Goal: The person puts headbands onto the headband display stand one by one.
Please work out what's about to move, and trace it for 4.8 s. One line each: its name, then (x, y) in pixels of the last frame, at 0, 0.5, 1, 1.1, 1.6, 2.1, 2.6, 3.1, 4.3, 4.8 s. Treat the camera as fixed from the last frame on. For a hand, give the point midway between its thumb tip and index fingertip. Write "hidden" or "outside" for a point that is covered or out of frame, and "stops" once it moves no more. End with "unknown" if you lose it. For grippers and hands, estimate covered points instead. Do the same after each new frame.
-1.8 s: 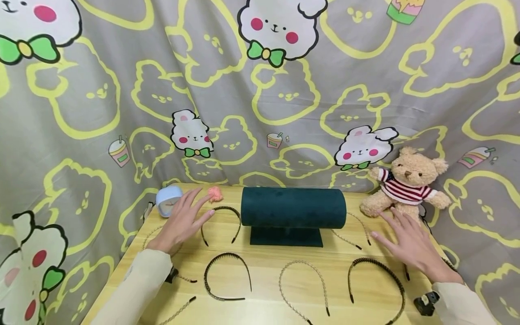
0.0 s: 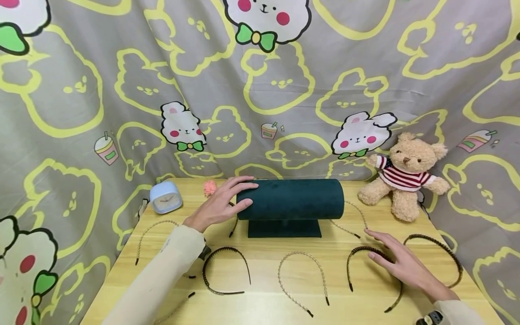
dark brown toothed headband: (375, 277) (375, 277) (374, 275) (373, 275) (370, 272) (367, 269) (364, 267) (363, 258) (364, 214) (355, 203)
right hand: (369, 243) (368, 249) (368, 248) (368, 248) (372, 248) (381, 251) (385, 252) (388, 245) (383, 206) (368, 191)

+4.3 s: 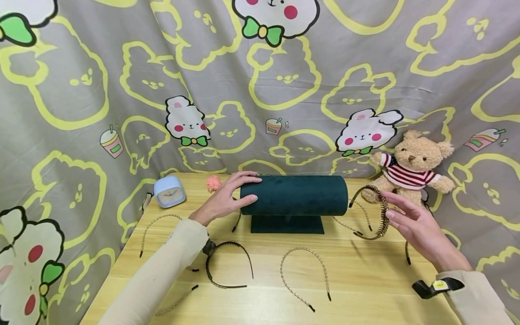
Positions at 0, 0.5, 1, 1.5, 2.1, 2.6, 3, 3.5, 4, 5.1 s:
dark brown toothed headband: (369, 212) (360, 201) (347, 194) (344, 196) (338, 196) (336, 195) (333, 195) (322, 195) (318, 196) (306, 197)
right hand: (388, 204) (373, 189) (353, 183) (346, 185) (345, 192) (338, 196) (332, 198) (319, 201) (319, 199) (305, 201)

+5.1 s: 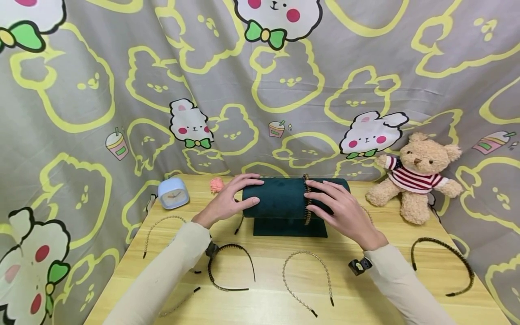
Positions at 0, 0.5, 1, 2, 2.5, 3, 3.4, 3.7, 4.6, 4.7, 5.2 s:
right hand: (307, 204) (303, 204) (303, 204) (298, 203) (307, 208) (306, 241) (313, 250) (316, 255) stops

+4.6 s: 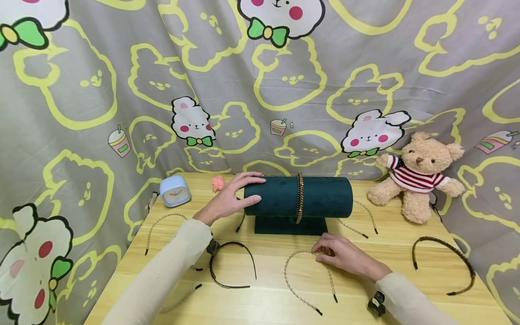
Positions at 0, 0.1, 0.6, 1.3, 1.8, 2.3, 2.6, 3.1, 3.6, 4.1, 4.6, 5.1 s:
beige braided headband: (310, 281) (310, 281) (315, 284) (316, 278) (319, 277) (321, 270) (330, 261) (344, 249) (356, 244) (367, 243) (382, 227) (370, 202)
right hand: (314, 258) (313, 257) (316, 256) (326, 257) (329, 254) (337, 249) (347, 247) (362, 244) (378, 238) (390, 232) (401, 222) (388, 201)

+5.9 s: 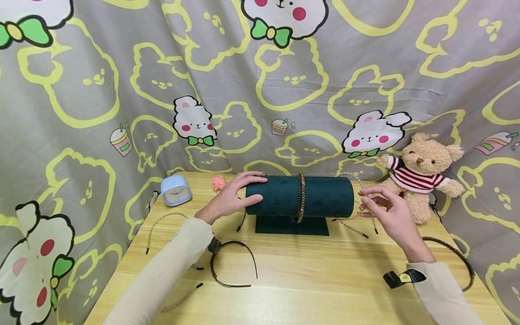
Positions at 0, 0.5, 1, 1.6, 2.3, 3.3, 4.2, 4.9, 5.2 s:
beige braided headband: (349, 197) (343, 197) (342, 197) (339, 197) (321, 197) (316, 197) (310, 196) stops
right hand: (365, 196) (352, 197) (346, 202) (339, 205) (321, 204) (317, 205) (313, 202) (358, 189) (370, 191)

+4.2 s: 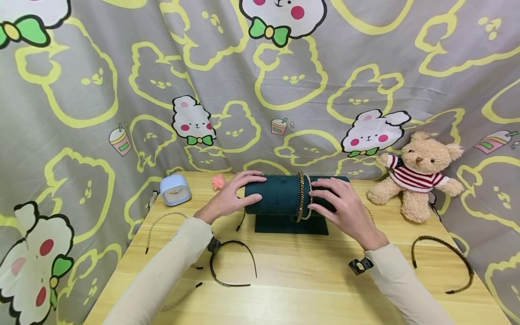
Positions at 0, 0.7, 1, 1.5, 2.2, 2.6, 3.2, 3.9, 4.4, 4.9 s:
thin beige twisted headband: (366, 214) (366, 214) (366, 214) (366, 214) (356, 217) (357, 219) (367, 226) stops
right hand: (311, 202) (357, 189) (369, 190) (370, 201) (352, 226) (355, 232) (373, 242) (351, 231) (353, 229) (357, 224)

